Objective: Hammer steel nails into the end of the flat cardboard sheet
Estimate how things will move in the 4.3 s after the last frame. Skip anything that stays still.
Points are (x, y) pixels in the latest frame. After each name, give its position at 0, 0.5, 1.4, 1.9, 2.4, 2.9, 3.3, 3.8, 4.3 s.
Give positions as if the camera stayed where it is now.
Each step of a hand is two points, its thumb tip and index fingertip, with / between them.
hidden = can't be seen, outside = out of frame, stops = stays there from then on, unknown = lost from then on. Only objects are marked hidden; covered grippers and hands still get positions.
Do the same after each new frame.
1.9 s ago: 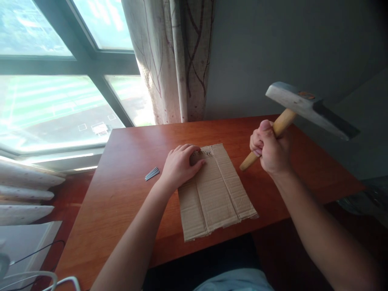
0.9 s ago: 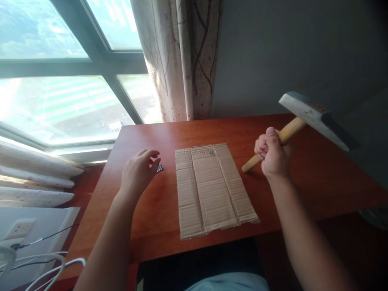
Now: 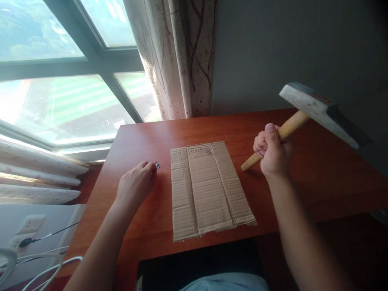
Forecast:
wooden-handled steel hammer: (291, 125) (287, 126) (292, 125) (295, 126) (291, 127) (257, 132) (236, 137) (228, 134) (224, 141)
steel nail: (156, 165) (200, 147) (202, 148) stops
left hand: (154, 171)/(154, 174) (199, 148)/(198, 148) (200, 149)/(201, 148) (200, 149)/(201, 149) (200, 150)/(203, 150) stops
right hand: (270, 124)/(271, 148) (267, 125)/(269, 148) (266, 125)/(270, 149) (270, 125)/(273, 148) (266, 126)/(271, 149) (244, 134)/(258, 151) (235, 145)/(254, 154) (225, 142)/(248, 154) (226, 146)/(246, 157)

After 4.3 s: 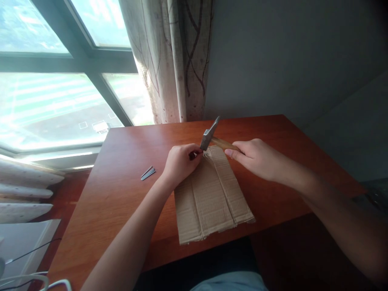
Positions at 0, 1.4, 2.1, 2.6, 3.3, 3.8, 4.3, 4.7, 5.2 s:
wooden-handled steel hammer: (224, 145) (219, 150) (243, 131) (265, 127) (273, 130) (275, 132) (277, 133) (277, 135) (284, 135)
steel nail: hidden hidden hidden hidden hidden hidden (147, 171) (150, 159) (198, 147)
left hand: (199, 156)/(201, 156) (196, 160)/(197, 152) (196, 161)/(196, 153) (196, 160)/(196, 153) (174, 147)/(179, 142) (140, 167)/(145, 164) (150, 170)/(148, 175) (148, 166)/(149, 164) (198, 149)/(197, 146)
right hand: (226, 150)/(245, 160) (219, 155)/(235, 165) (233, 137)/(247, 149) (250, 125)/(253, 145) (258, 128)/(258, 147) (259, 131)/(259, 149) (260, 132)/(260, 150) (259, 134)/(260, 152) (263, 133)/(265, 152)

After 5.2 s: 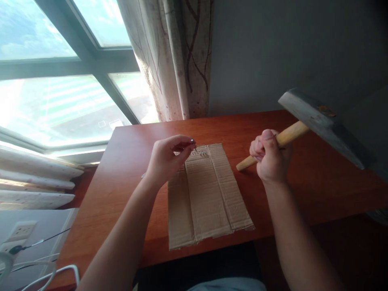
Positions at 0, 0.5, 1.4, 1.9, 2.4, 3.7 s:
wooden-handled steel hammer: (292, 133) (293, 134) (291, 133) (291, 133) (286, 132) (217, 145)
steel nail: (195, 146) (196, 151) stops
left hand: (193, 148)/(193, 145) (194, 151)/(196, 151) (194, 152)/(197, 152) (194, 152)/(197, 153) stops
right hand: (266, 130)/(269, 152) (265, 131)/(268, 153) (264, 130)/(267, 151) (264, 130)/(267, 151) (262, 129)/(263, 150) (215, 149)/(239, 162)

